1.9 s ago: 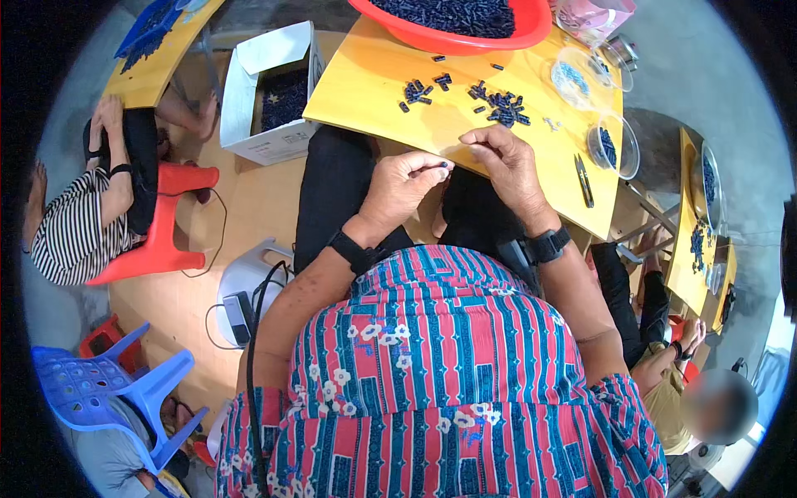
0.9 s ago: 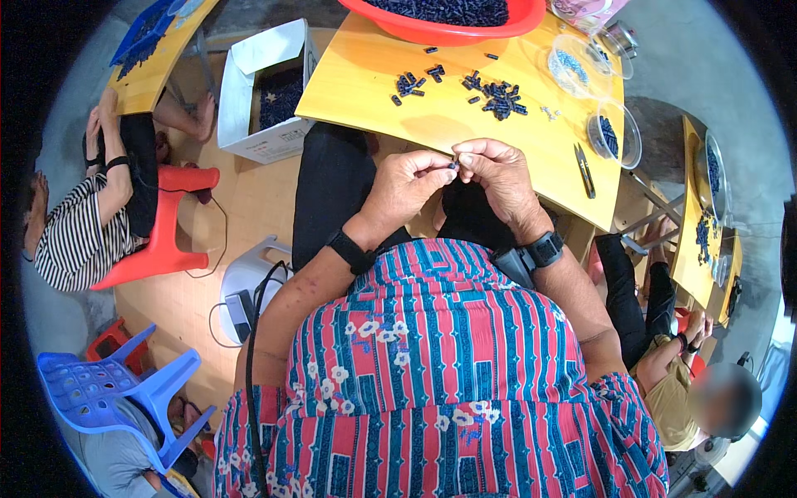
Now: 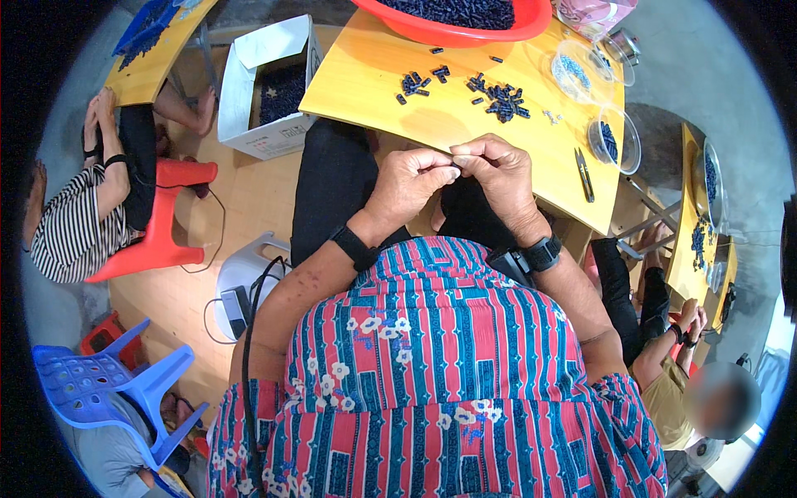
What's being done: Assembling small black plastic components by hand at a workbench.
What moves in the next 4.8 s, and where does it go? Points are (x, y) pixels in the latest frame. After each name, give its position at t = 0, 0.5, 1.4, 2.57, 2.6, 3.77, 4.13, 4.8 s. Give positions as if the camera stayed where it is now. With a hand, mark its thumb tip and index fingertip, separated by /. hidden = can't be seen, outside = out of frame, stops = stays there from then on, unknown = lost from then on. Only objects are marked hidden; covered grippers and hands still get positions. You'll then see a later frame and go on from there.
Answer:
small black plastic component: (455, 163) (450, 167) (451, 153) (449, 154) (449, 154) (445, 97) (453, 107) hidden
left hand: (453, 173)/(455, 170) (440, 159)/(451, 168) (440, 152)/(452, 164) (442, 153)/(453, 158) (442, 153)/(453, 157) (441, 107)/(440, 99) (447, 113)/(442, 108) (470, 106)/(459, 64)
right hand: (459, 158)/(455, 152) (458, 156)/(452, 153) (462, 157)/(453, 146) (463, 156)/(457, 145) (463, 155)/(457, 144) (458, 101)/(452, 91) (449, 58)/(434, 45) (399, 81)/(397, 31)

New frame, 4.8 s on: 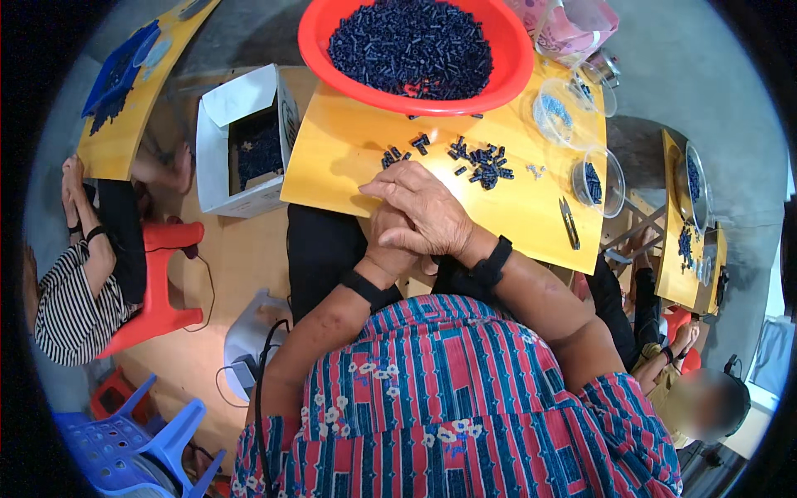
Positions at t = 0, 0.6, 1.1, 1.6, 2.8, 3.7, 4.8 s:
small black plastic component: hidden hidden hidden hidden (466, 310) (493, 304) hidden
right hand: (380, 243)/(371, 190) (387, 185)/(380, 134) (398, 184)/(391, 134) (404, 261)/(396, 208) (465, 322)/(466, 301) (490, 319)/(495, 303) (632, 239)/(637, 231)

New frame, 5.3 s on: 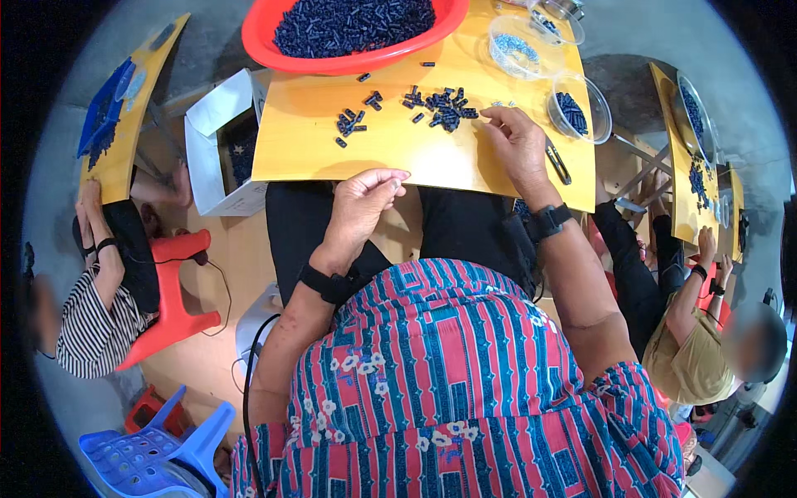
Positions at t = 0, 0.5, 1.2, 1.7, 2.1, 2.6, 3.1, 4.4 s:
small black plastic component: (471, 115) (476, 114) (425, 184) (395, 224) (427, 215) (437, 212) (446, 213) (444, 215)
left hand: (396, 181)/(405, 176) (397, 182)/(407, 177) (391, 225)/(396, 214) (393, 237)/(392, 223) (420, 222)/(423, 212) (435, 218)/(436, 207) (444, 223)/(447, 207) (444, 225)/(446, 211)
right hand: (487, 128)/(488, 118) (482, 121)/(481, 114) (431, 192)/(427, 188) (398, 232)/(396, 229) (435, 218)/(437, 220) (528, 146)/(529, 140) (529, 128)/(531, 123) (518, 133)/(524, 132)

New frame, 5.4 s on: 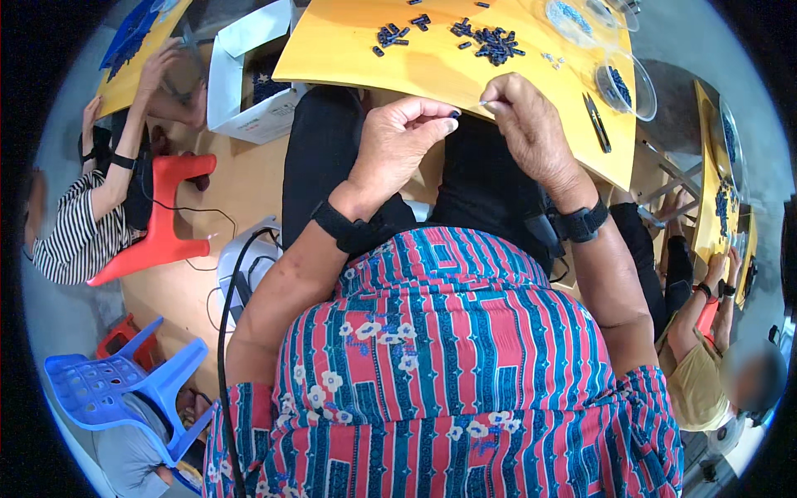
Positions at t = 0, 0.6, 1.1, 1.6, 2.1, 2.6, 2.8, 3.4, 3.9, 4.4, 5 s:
small black plastic component: (455, 115) (458, 122) (457, 122) (465, 108) (496, 96) (511, 102) (511, 100) (511, 101) (516, 109) (512, 109) (518, 105)
small black plastic shell: hidden hidden hidden hidden hidden hidden hidden hidden (568, 53) (523, 56) (523, 56)
left hand: (449, 124)/(454, 112) (457, 133)/(456, 121) (450, 131)/(454, 123) (457, 109)/(465, 106) (490, 105)/(494, 97) (504, 111)/(510, 105) (504, 112)/(510, 105) (505, 111)/(511, 102) (509, 121)/(513, 113) (505, 122)/(510, 113) (512, 117)/(517, 108)
right hand: (494, 103)/(492, 94) (474, 122)/(474, 109) (465, 123)/(465, 118) (475, 114)/(476, 102) (568, 54)/(570, 45) (567, 49)/(574, 37) (570, 49)/(575, 37) (575, 45)/(580, 28) (574, 61)/(575, 49) (593, 61)/(591, 53) (587, 53)/(586, 39)

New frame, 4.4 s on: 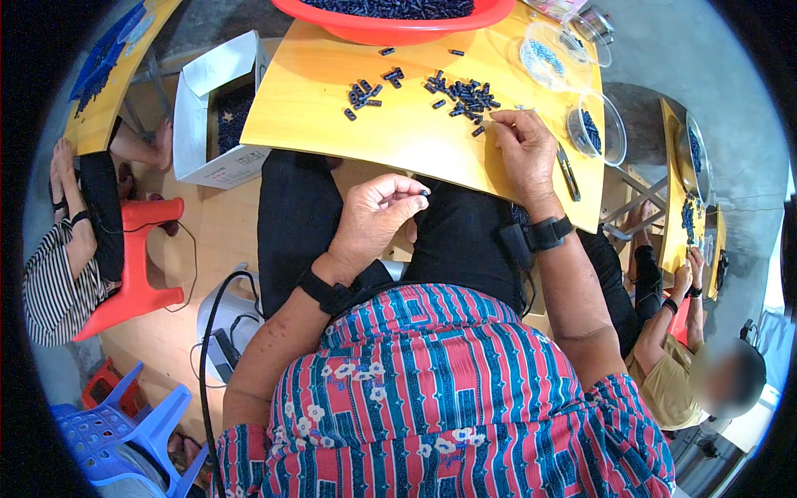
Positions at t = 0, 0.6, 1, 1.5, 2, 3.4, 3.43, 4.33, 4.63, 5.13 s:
small black plastic component: (425, 192) (429, 188) (413, 186) (387, 189) (395, 205) hidden hidden (386, 207) (386, 204) (399, 169)
small black plastic shell: (478, 120) (483, 114) (479, 109) (424, 169) (406, 202) hidden hidden hidden hidden hidden
left hand: (420, 203)/(425, 195) (424, 198)/(429, 190) (408, 195)/(414, 188) (383, 197)/(388, 187) (390, 215)/(395, 206) (385, 221)/(390, 216) (385, 222)/(390, 217) (379, 212)/(389, 207) (381, 207)/(389, 202) (397, 176)/(392, 170)
right hand: (497, 129)/(494, 122) (490, 124)/(489, 111) (483, 119)/(485, 113) (430, 171)/(425, 165) (415, 203)/(402, 196) (409, 218)/(391, 211) (410, 219)/(390, 212) (402, 206)/(389, 195) (403, 203)/(389, 195) (412, 175)/(400, 159)

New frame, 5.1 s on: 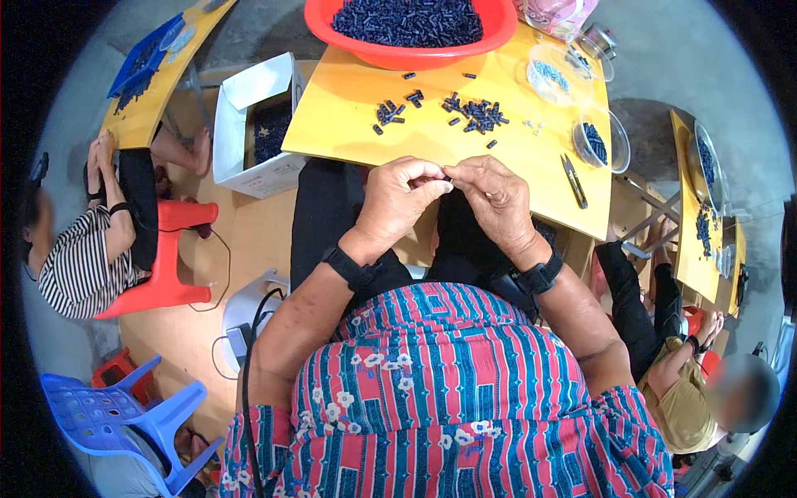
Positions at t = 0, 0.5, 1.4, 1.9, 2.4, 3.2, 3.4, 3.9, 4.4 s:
small black plastic component: (447, 179) (452, 164) hidden hidden hidden (415, 121) (445, 120) (613, 100) hidden
left hand: (445, 185)/(440, 180) (447, 166)/(441, 160) (431, 109)/(423, 89) (428, 98)/(421, 76) (428, 125)/(425, 109) (414, 129)/(418, 136) (437, 120)/(442, 130) (484, 133)/(489, 129) (454, 137)/(459, 130)
right hand: (458, 185)/(449, 171) (462, 132)/(454, 115) (385, 93)/(379, 68) (384, 91)/(377, 58) (377, 110)/(368, 68) (418, 138)/(414, 113) (441, 131)/(441, 111) (606, 107)/(614, 93) (568, 119)/(567, 109)

